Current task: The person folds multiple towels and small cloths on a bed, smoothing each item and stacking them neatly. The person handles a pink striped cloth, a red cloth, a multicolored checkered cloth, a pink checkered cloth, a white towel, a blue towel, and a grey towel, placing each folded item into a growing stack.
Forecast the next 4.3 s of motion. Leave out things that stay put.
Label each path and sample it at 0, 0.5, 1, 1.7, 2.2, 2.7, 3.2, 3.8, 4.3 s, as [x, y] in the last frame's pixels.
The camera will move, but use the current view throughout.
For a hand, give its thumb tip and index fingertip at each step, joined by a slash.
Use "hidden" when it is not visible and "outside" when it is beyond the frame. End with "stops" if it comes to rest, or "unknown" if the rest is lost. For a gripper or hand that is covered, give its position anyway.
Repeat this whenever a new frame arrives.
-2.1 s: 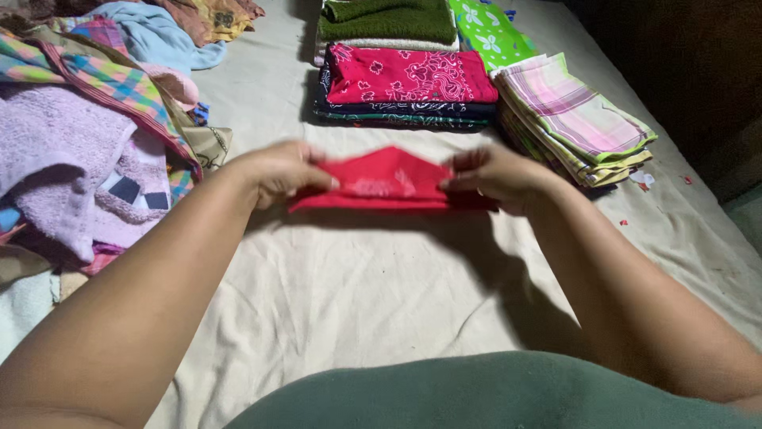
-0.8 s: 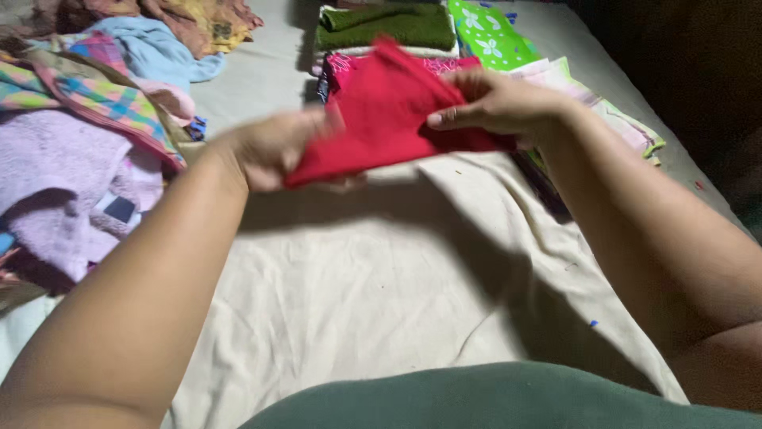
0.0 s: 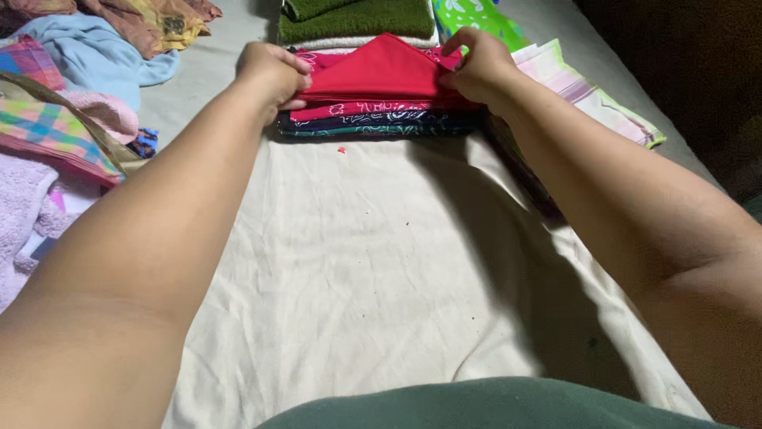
plain red cloth: [381, 72] [382, 79] [376, 83] [360, 87] [365, 95] [380, 109] stops
multicolored checkered cloth: [50, 133] [50, 133] [50, 133] [50, 133] [50, 133] [50, 133] outside [318, 105] [355, 221]
left hand: [307, 84]/[308, 73] [381, 80]/[373, 53] [362, 77]/[327, 60] [289, 35]/[279, 38] [375, 124]/[329, 85] [80, 226]/[112, 143] [207, 129]/[200, 114] [151, 17]/outside [103, 312]/[143, 283]
right hand: [442, 90]/[447, 63] [378, 83]/[375, 51] [381, 93]/[390, 58] [382, 93]/[390, 59] [383, 102]/[391, 65] [355, 211]/[349, 205] [265, 226]/[272, 151] outside [555, 272]/[542, 249]

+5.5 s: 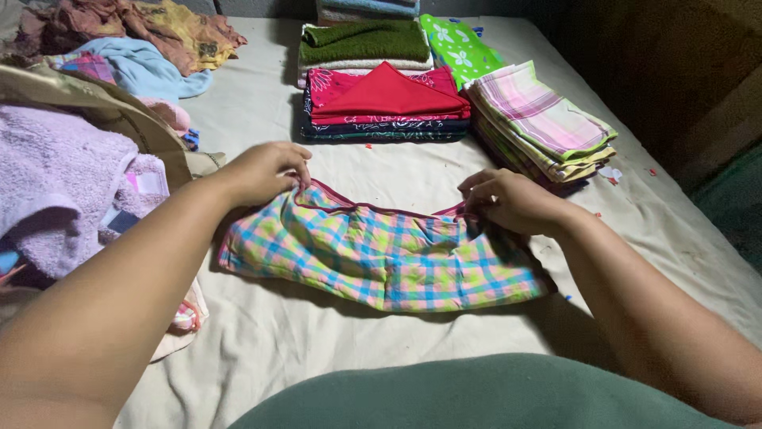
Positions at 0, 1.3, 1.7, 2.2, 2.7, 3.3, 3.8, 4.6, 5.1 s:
multicolored checkered cloth: [383, 256] [357, 212] [358, 213] [355, 209] [358, 210] [362, 209] [357, 211] stops
left hand: [296, 186]/[306, 183] [259, 154]/[259, 146] [346, 214]/[326, 180] [269, 194]/[229, 169] [337, 228]/[306, 193] [210, 245]/[188, 226] [207, 254]/[185, 235] [264, 178]/[223, 147] [400, 281]/[380, 227]
right hand: [476, 210]/[463, 210] [421, 166]/[440, 133] [356, 215]/[358, 182] [437, 179]/[454, 154] [393, 222]/[400, 186] [542, 223]/[540, 227] [512, 243]/[538, 243] [431, 174]/[447, 146] [478, 227]/[505, 208]

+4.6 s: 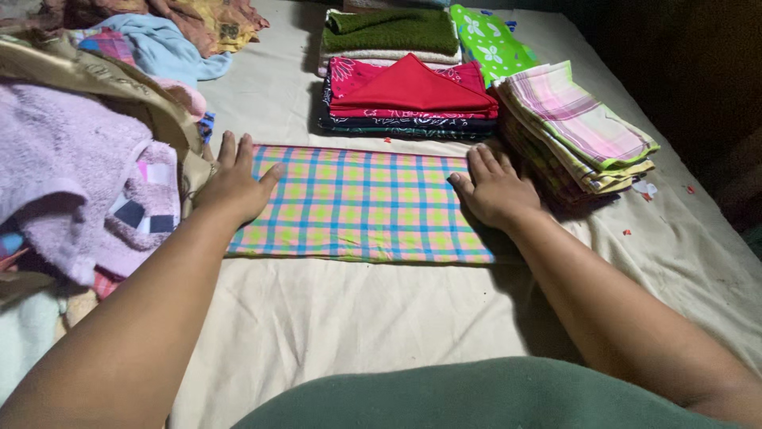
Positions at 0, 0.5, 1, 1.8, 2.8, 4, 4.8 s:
multicolored checkered cloth: [369, 204] [371, 207] [424, 216] [330, 234] [342, 227] [334, 233] [383, 251]
left hand: [281, 167]/[241, 131] [416, 290]/[399, 230] [336, 254]/[366, 231] [271, 241]/[291, 226] [300, 212]/[258, 175] [395, 294]/[405, 270] [342, 310]/[363, 301]
right hand: [454, 176]/[473, 147] [501, 236]/[531, 218] [598, 212]/[609, 220] [394, 163]/[395, 143] [369, 202]/[398, 161] [397, 186]/[412, 179] [474, 237]/[457, 232]

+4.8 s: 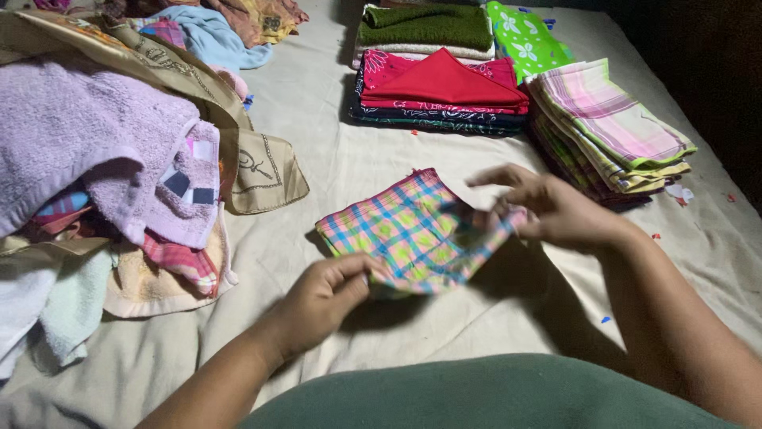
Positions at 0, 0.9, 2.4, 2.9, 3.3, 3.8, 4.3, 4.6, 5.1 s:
multicolored checkered cloth: [411, 236] [381, 221] [430, 207] [384, 226] [405, 222] [690, 65] [636, 93] [638, 97] [622, 78]
left hand: [370, 284]/[391, 278] [363, 261]/[334, 217] [388, 234]/[351, 186] [392, 265]/[348, 227] [388, 259]/[341, 214] [395, 269]/[358, 227] [397, 270]/[363, 233] [395, 272]/[363, 233] [390, 268]/[357, 229]
right hand: [501, 229]/[485, 223] [426, 173]/[442, 157] [384, 213]/[380, 180] [432, 190]/[462, 160] [450, 192]/[445, 194] [702, 31]/[684, 31] [618, 147]/[620, 149] [618, 149]/[625, 152] [584, 94]/[570, 68]

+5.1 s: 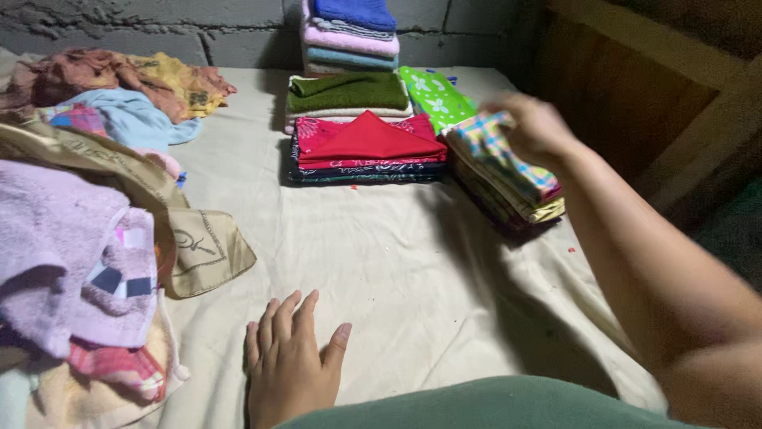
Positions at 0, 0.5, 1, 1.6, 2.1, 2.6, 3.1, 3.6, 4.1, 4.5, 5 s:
multicolored checkered cloth: [506, 153] [510, 148] [521, 188] stops
pink and white plaid cloth: [119, 368] [119, 368] [119, 368] [106, 352] [202, 315] [181, 283] [299, 252] [358, 234] [349, 229] [374, 191] [361, 131]
lilac terry towel: [65, 250] [65, 250] [65, 250] [65, 250] [65, 250] outside outside stops
gold satin scarf: [129, 176] [129, 176] [129, 176] [129, 176] [129, 176] [82, 174] [13, 202] stops
left hand: [347, 326]/[308, 290] [342, 327]/[305, 291] [315, 342]/[300, 308] [138, 363]/[133, 367] [282, 318]/[286, 316] [37, 279]/[27, 247] [196, 235]/[195, 191] [355, 213]/[354, 201] [347, 151]/[357, 128] [318, 187]/[313, 187] [180, 142]/[206, 121]
right hand: [496, 134]/[480, 113] [468, 151]/[474, 125] [450, 159]/[440, 151] [345, 303]/[338, 299] [268, 296]/[255, 311] [350, 259]/[342, 268] [436, 182]/[429, 190] [459, 177]/[464, 171] [443, 146]/[448, 144] [466, 96]/[477, 108] [524, 130]/[518, 116]

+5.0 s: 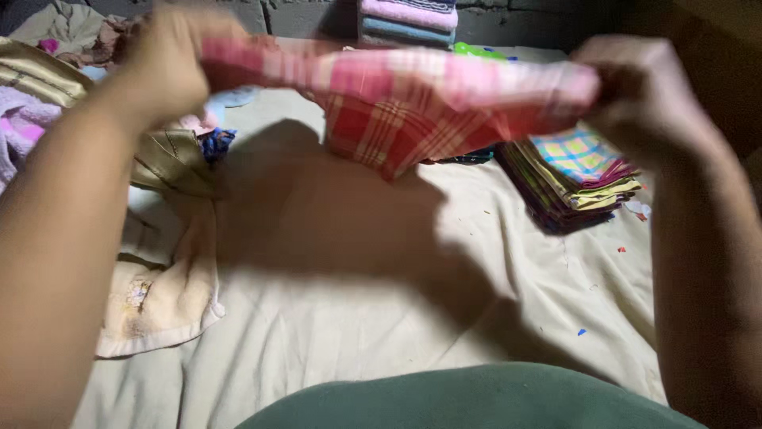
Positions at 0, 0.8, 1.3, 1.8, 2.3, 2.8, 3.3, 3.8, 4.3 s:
pink and white plaid cloth: [399, 101] [373, 259] [371, 256] [375, 148] [367, 157] [373, 178] [372, 256] [363, 232] [362, 161]
left hand: [234, 103]/[258, 84] [252, 237]/[224, 265] [254, 203]/[263, 202] [190, 80]/[196, 86] [207, 88]/[211, 84] [247, 175]/[243, 144] [213, 282]/[206, 290] [257, 256]/[241, 206] [227, 103]/[214, 88]
right hand: [561, 108]/[556, 94] [490, 215]/[503, 229] [501, 207]/[497, 216] [559, 78]/[558, 72] [520, 110]/[525, 84] [471, 228]/[471, 220] [497, 238]/[491, 241] [496, 255]/[481, 200] [516, 110]/[513, 102]

